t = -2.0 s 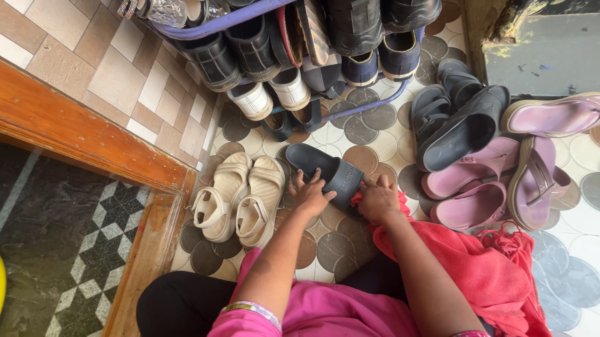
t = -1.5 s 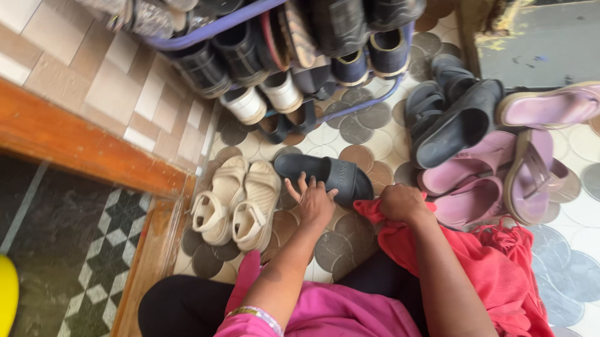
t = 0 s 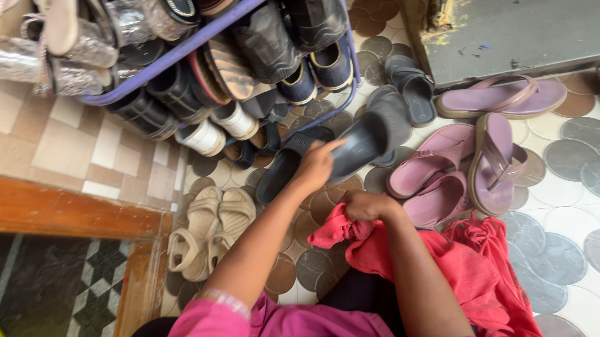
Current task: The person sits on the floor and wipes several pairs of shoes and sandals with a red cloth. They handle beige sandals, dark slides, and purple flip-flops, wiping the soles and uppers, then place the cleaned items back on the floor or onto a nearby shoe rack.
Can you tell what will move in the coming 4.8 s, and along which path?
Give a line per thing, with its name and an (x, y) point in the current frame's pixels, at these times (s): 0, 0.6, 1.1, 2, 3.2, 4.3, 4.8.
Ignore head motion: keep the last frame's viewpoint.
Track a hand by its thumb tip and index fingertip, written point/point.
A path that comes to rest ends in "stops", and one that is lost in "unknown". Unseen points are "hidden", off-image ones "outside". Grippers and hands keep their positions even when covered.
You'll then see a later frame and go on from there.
red cloth: (441, 267) (393, 239) (436, 257) (438, 253) (429, 255) (421, 268) (431, 253)
dark slide: (370, 139) (307, 215) (310, 209) (329, 199) (327, 198) (332, 187) (341, 180)
left hand: (327, 158)/(343, 141) (278, 244)/(285, 224) (320, 240)/(310, 217) (318, 243)/(317, 217) (318, 243)/(316, 217) (299, 259)/(290, 226) (295, 259)/(280, 237)
right hand: (353, 216)/(348, 212) (372, 194)/(361, 185) (343, 185)/(342, 163) (359, 184)/(354, 173) (349, 178)/(343, 163) (303, 251)/(309, 235) (306, 214)/(325, 203)

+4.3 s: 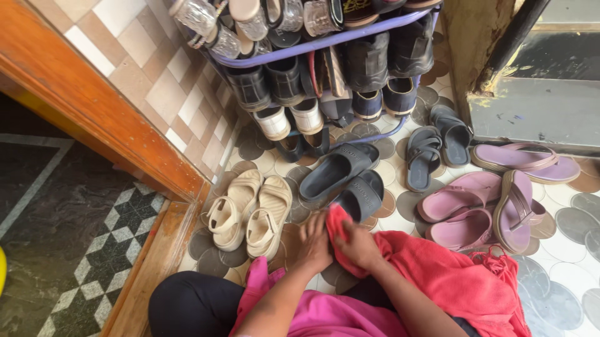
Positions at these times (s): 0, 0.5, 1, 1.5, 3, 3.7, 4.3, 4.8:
red cloth: (441, 271) (442, 269) (437, 264) (436, 266) (427, 267) (436, 267) (449, 269) (428, 267)
dark slide: (339, 170) (339, 170) (339, 170) (339, 170) (339, 170) (338, 167) (373, 168) (374, 156)
dark slide: (356, 201) (358, 198) (349, 197) (356, 198) (396, 187) stops
left hand: (328, 248)/(327, 217) (327, 245)/(317, 224) (326, 241)/(315, 218) (324, 246)/(311, 209) (289, 225)/(263, 214) (311, 203)/(297, 189) (334, 183)/(328, 168) (292, 214)/(271, 194)
right hand: (337, 238)/(344, 228) (336, 215)/(353, 210) (351, 193)/(353, 192) (330, 241)/(342, 223) (328, 263)/(307, 239) (343, 244)/(330, 238) (351, 240)/(337, 229) (337, 237)/(324, 224)

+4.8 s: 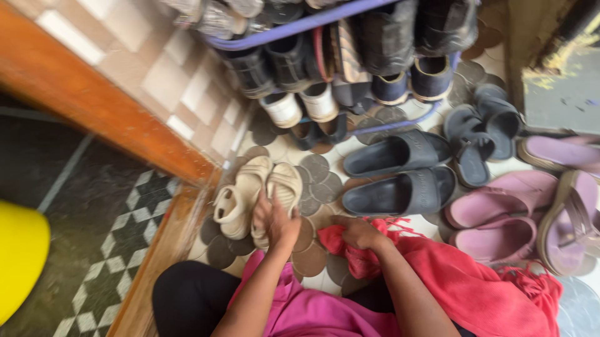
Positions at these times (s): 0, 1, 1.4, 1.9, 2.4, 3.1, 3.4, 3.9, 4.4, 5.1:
red cloth: (445, 276) (432, 269) (419, 271) (376, 201) (389, 182) (396, 215) (383, 192) (443, 242) (396, 268) (370, 243)
beige sandal: (279, 198) (308, 203) (309, 202) (320, 187) (315, 197) (331, 190) (335, 181) (326, 185) (317, 180) (317, 188)
left hand: (297, 208)/(275, 185) (312, 229)/(307, 211) (313, 227)/(309, 210) (320, 223)/(315, 202) (308, 219)/(297, 196) (308, 214)/(308, 205) (310, 209)/(312, 199) (310, 208)/(306, 197) (312, 212)/(317, 203) (314, 207)/(318, 209)
right hand: (346, 233)/(334, 217) (326, 228)/(320, 194) (336, 198)/(338, 187) (368, 148)/(364, 133) (370, 158)/(379, 133) (378, 187)/(379, 171) (361, 172)/(363, 154) (383, 208)/(389, 200) (320, 215)/(326, 196) (366, 169)/(373, 167)

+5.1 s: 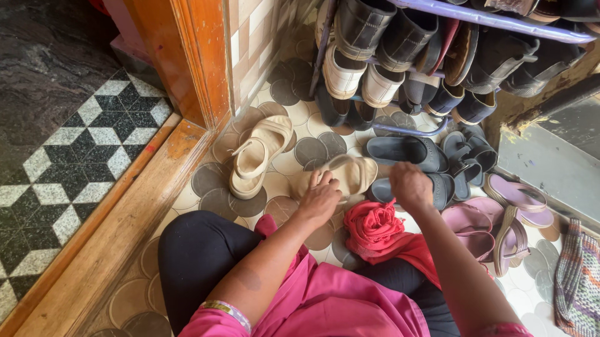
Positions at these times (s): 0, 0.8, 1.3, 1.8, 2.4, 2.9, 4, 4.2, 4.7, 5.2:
red cloth: (389, 239) (420, 213) (410, 247) (407, 198) (432, 261) (432, 261) (411, 166) (411, 209) (427, 233) (436, 236)
beige sandal: (341, 177) (349, 177) (340, 180) (330, 163) (328, 179) (328, 186) (334, 185) (333, 182) (327, 183) (327, 179)
left hand: (337, 195)/(336, 197) (333, 198)/(346, 160) (328, 190)/(336, 173) (333, 174)/(334, 167) (338, 176)/(337, 173) (348, 197)/(341, 190) (328, 169)/(336, 159) (330, 164)/(335, 155) (325, 168)/(329, 158) (335, 175)/(342, 166)
right hand: (391, 173)/(396, 173) (440, 182)/(449, 169) (357, 217)/(353, 209) (399, 170)/(409, 157) (366, 204)/(365, 208) (360, 183)/(368, 193) (436, 147)/(437, 138) (377, 175)/(371, 170) (389, 220)/(390, 216) (348, 188)/(357, 176)

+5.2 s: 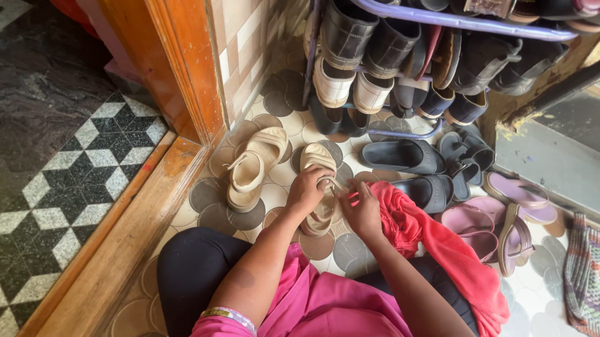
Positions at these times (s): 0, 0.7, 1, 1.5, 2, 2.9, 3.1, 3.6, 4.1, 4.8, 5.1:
red cloth: (431, 239) (431, 239) (431, 239) (431, 239) (431, 239) (424, 231) (426, 236) (409, 243) (417, 252) (430, 256) (426, 251)
beige sandal: (319, 185) (313, 186) (312, 185) (309, 186) (302, 188) (312, 186) (312, 186) (306, 180) (314, 187) (286, 229) (286, 229)
left hand: (327, 180)/(333, 171) (324, 191)/(339, 180) (327, 191)/(339, 180) (324, 189)/(332, 182) (328, 190)/(331, 180) (330, 177)/(330, 170) (322, 170)/(325, 169) (334, 183)/(323, 188) (324, 183)/(313, 186) (261, 145)/(247, 140) (264, 159)/(251, 169)
right hand: (340, 193)/(349, 180) (341, 196)/(343, 189) (339, 196)/(341, 189) (330, 194)/(336, 193) (335, 193)/(337, 190) (376, 210)/(383, 192) (393, 203)/(391, 196) (321, 240)/(326, 204) (344, 233)/(335, 210) (410, 233)/(426, 209) (401, 245)/(427, 203)

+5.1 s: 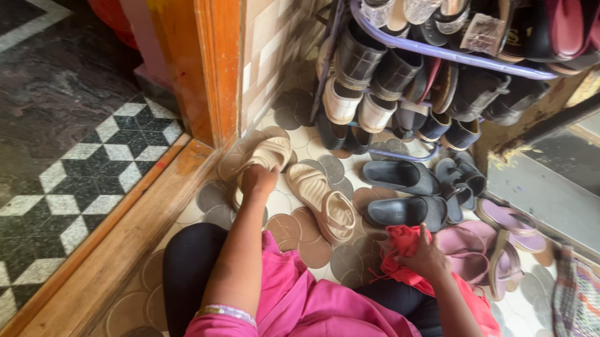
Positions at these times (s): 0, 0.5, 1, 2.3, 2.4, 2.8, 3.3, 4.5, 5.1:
red cloth: (422, 267) (408, 268) (422, 272) (377, 218) (383, 234) (401, 225) (397, 241) (364, 234) (369, 241)
beige sandal: (262, 167) (267, 167) (271, 168) (341, 175) (341, 176) (340, 171) (337, 182) (310, 188) (314, 189)
left hand: (278, 164)/(265, 173) (276, 147)/(277, 166) (268, 160)/(281, 162) (365, 216)/(371, 198) (363, 207)/(362, 195) (329, 169)/(335, 177) (322, 170)/(322, 181) (321, 181)/(322, 189) (323, 181)/(325, 189)
right hand: (398, 261)/(426, 223) (392, 253)/(398, 243) (389, 253)/(400, 245) (379, 206)/(381, 183) (389, 207)/(392, 197) (405, 196)/(415, 172) (401, 199)/(406, 177) (342, 185)/(359, 187) (345, 198)/(347, 196)

